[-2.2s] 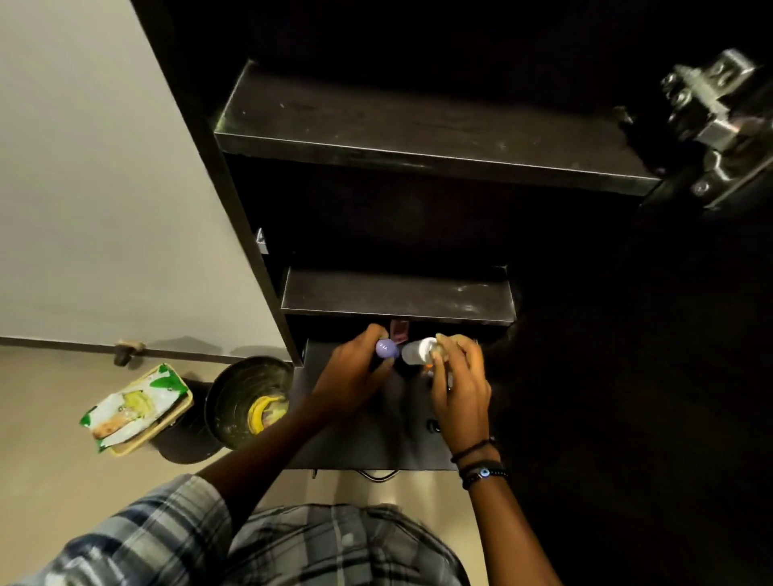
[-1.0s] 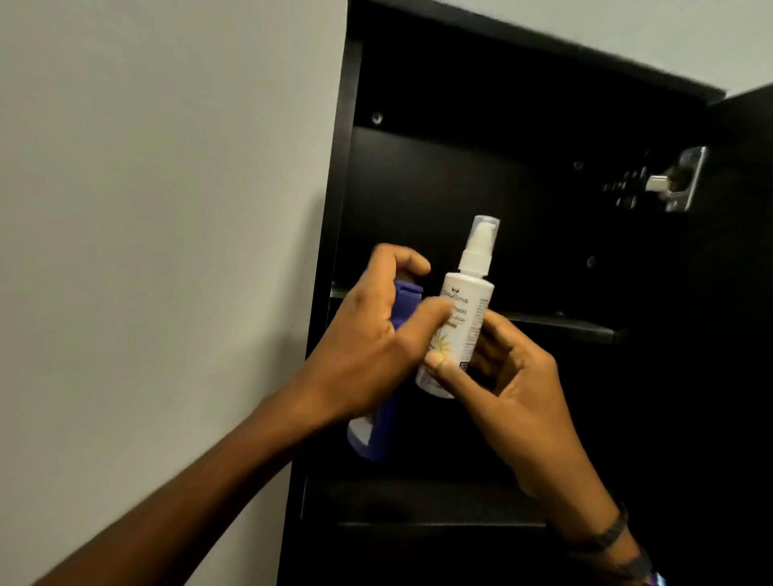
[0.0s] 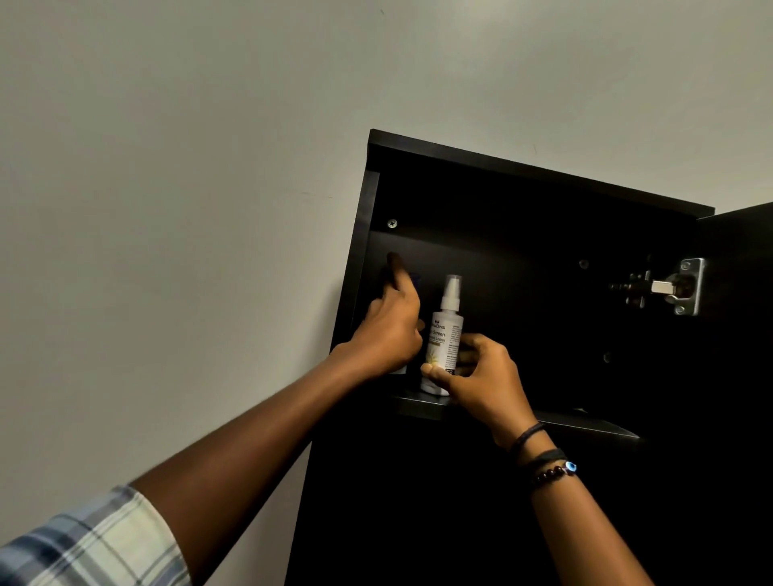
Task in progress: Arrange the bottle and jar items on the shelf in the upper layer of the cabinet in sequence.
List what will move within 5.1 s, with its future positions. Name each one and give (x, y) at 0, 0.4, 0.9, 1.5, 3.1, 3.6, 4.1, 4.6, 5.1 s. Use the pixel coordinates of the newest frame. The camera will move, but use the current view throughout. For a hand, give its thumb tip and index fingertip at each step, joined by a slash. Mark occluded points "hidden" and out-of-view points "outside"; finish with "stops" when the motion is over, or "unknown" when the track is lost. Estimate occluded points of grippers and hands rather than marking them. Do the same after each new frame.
blue lotion bottle: (401, 332) (392, 318) stops
white sunscreen spray bottle: (443, 341) (429, 338) (414, 333) stops
left hand: (420, 323)/(397, 250) (403, 347)/(385, 276) (413, 365)/(380, 290) (415, 384)/(396, 330) outside unknown
right hand: (421, 366)/(447, 335) (412, 367)/(433, 329) (404, 363)/(414, 329) (432, 375)/(444, 353) outside outside outside outside outside

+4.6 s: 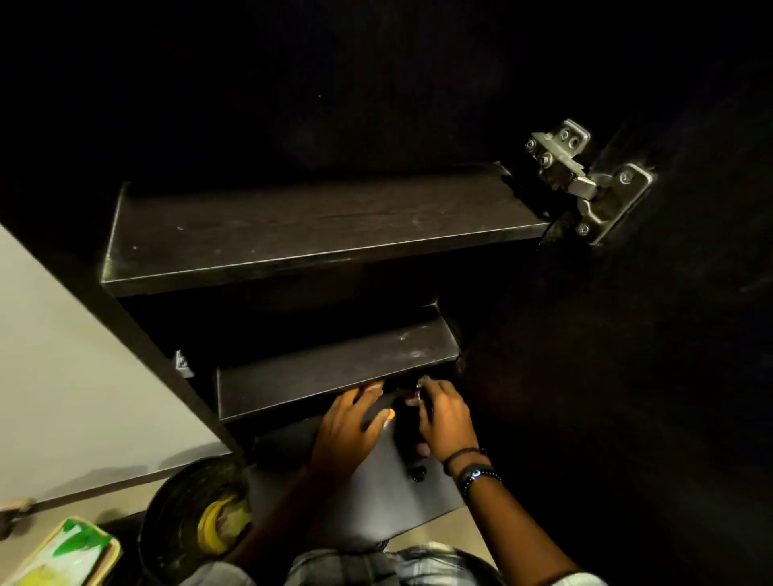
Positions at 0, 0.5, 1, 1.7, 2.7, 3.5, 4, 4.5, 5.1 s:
peach cosmetic tube: (373, 391) (281, 403) (138, 195) (189, 135) (180, 141) stops
red bottle with black cap: (422, 399) (345, 378) (285, 169) (246, 161) stops
pink deodorant bottle: (423, 449) (423, 449) (423, 449) (423, 449) (423, 449) (423, 449) (419, 450) (391, 443) (257, 407)
small dark bottle with black cap: (417, 472) (417, 472) (417, 472) (417, 472) (417, 472) (417, 472) (425, 476) (423, 465) (287, 335)
left hand: (386, 410)/(380, 391) (288, 417)/(257, 382) (131, 225)/(31, 101) (183, 199)/(75, 35) (305, 350)/(270, 282) (395, 474)/(404, 438) (416, 466)/(431, 441) (405, 439)/(404, 422) (241, 417)/(240, 393)
right hand: (424, 407)/(420, 380) (344, 380)/(367, 340) (273, 138)/(336, 46) (240, 179)/(253, 108) (333, 323)/(345, 252) (419, 497)/(434, 470) (429, 478)/(422, 474) (428, 466)/(425, 453) (291, 335)/(292, 327)

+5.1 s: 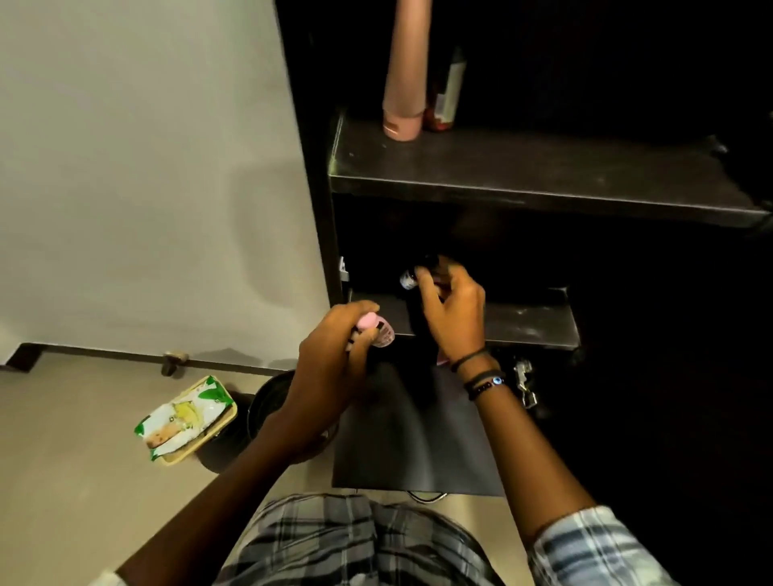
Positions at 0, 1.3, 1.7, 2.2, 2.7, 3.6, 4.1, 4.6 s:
pink deodorant bottle: (376, 329) (537, 69) (515, 85) (492, 101) stops
small dark bottle with black cap: (414, 275) hidden hidden hidden (368, 280) (368, 280) hidden hidden
small bottle with orange cap: (475, 386) (475, 386) (475, 386) (475, 386) (475, 386) (451, 387) (387, 315) (384, 307)
dark nail polish with white cap: hidden hidden hidden (518, 381) (510, 416) (501, 402) (417, 302) (398, 292)
left hand: (372, 326)/(374, 307) (555, 56)/outside (522, 86)/(536, 21) (545, 222)/(573, 185) (471, 406)/(472, 385) (463, 383)/(454, 391) (392, 316)/(394, 291) (381, 293)/(385, 277)
right hand: (423, 274)/(424, 267) (429, 306)/(436, 292) (469, 313)/(474, 300) (520, 378)/(524, 365) (506, 426)/(515, 397) (505, 402)/(507, 387) (417, 301)/(428, 275) (400, 301)/(402, 280)

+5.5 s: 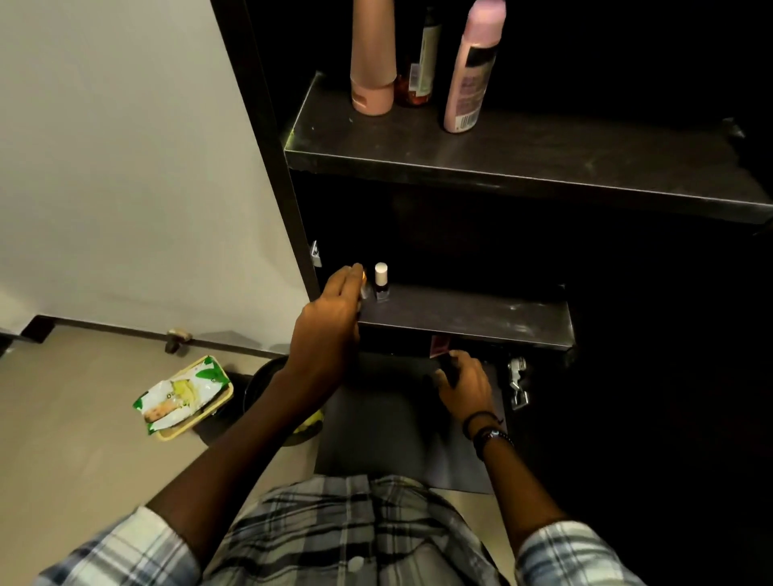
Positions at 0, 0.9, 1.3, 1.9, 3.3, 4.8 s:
pink tube with white cap: (440, 347) (411, 400) (449, 319) (419, 299) (403, 371) hidden
black cabinet door with mirror: (682, 393) (682, 393) (682, 393) (682, 393) outside (475, 298)
left hand: (357, 316)/(359, 273) (364, 312)/(361, 264) (357, 301)/(361, 257) (349, 310)/(359, 256) outside (223, 363)/(237, 329)
right hand: (439, 374)/(447, 361) (411, 410)/(399, 405) (435, 323)/(452, 292) (424, 295)/(437, 288) outside (293, 386)/(296, 426)

